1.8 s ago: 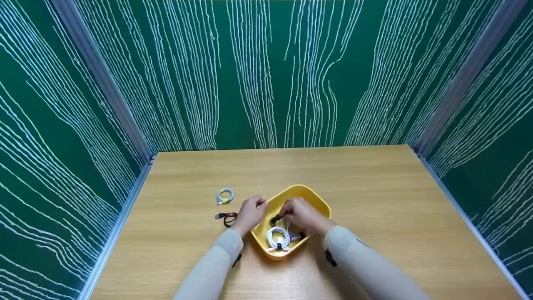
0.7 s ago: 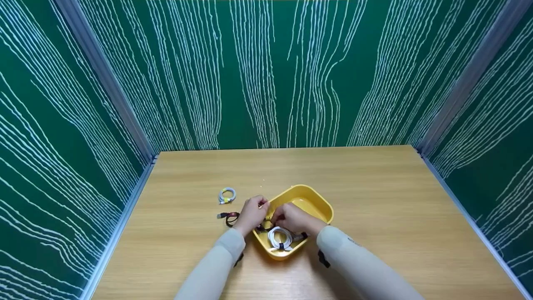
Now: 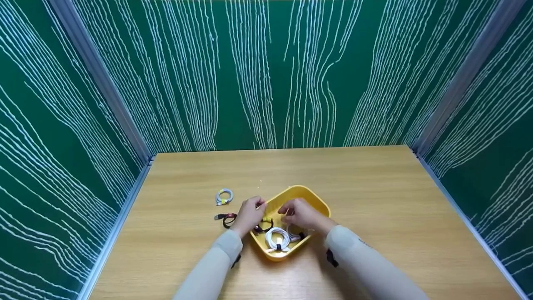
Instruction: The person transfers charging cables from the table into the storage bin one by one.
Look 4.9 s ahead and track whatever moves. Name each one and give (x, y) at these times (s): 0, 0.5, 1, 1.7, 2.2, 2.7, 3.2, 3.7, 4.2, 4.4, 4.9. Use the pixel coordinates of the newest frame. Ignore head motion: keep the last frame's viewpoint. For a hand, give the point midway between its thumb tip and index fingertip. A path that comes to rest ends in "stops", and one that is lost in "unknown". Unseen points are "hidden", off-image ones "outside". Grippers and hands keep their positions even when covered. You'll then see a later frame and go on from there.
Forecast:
right hand: (292, 216) (297, 212) (300, 205) (308, 195) (316, 191) (322, 191) (323, 195) stops

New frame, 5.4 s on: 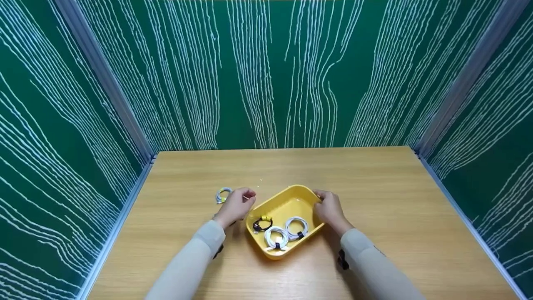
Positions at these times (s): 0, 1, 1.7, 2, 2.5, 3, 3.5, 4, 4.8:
left hand: (267, 196) (252, 199) (248, 207) (245, 211) (245, 214) (241, 220) (244, 220) (242, 218) (238, 212)

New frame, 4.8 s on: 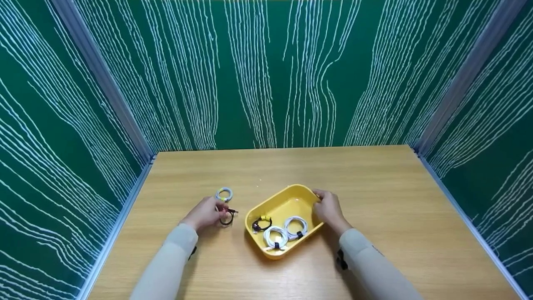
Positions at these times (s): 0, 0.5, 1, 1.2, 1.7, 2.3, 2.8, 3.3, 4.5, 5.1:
black cable with red tie: (227, 215) (229, 206) (234, 201) (235, 199) (242, 199) (253, 199) (262, 200) (270, 203) (281, 209) (283, 211)
left hand: (238, 212) (240, 203) (245, 197) (247, 196) (254, 195) (264, 195) (274, 196) (281, 198) (290, 204) (289, 208)

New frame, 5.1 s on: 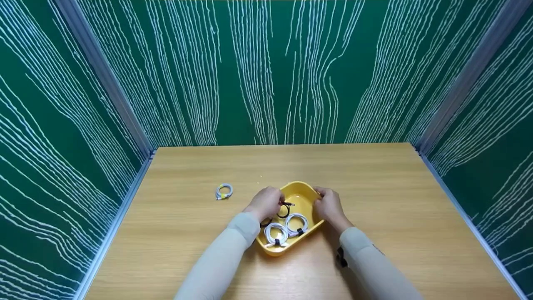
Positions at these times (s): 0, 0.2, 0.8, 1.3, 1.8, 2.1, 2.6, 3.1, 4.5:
left hand: (290, 205) (288, 206) (291, 205) (293, 202) (290, 199) (287, 198) (283, 198) (276, 198) (252, 196)

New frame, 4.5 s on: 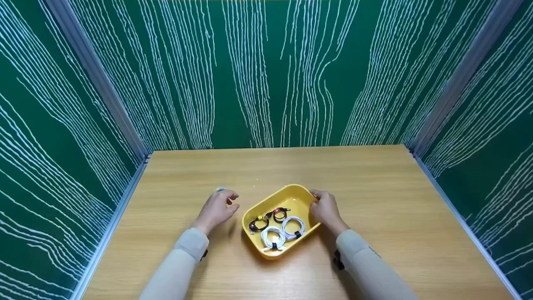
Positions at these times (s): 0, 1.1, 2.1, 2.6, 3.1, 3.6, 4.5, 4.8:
left hand: (249, 199) (239, 200) (236, 197) (234, 199) (233, 202) (231, 203) (235, 202) (236, 201)

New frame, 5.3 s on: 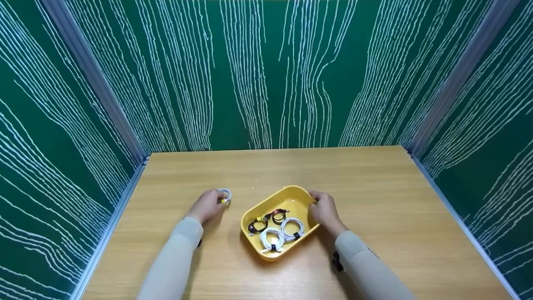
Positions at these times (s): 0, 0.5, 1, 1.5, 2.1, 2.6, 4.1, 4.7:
white cable with yellow tie: (224, 196) (227, 193) (235, 190) (242, 188) (252, 188) (260, 191) (293, 198) (299, 203)
left hand: (235, 203) (240, 199) (247, 196) (254, 194) (264, 195) (273, 198) (303, 204) (307, 209)

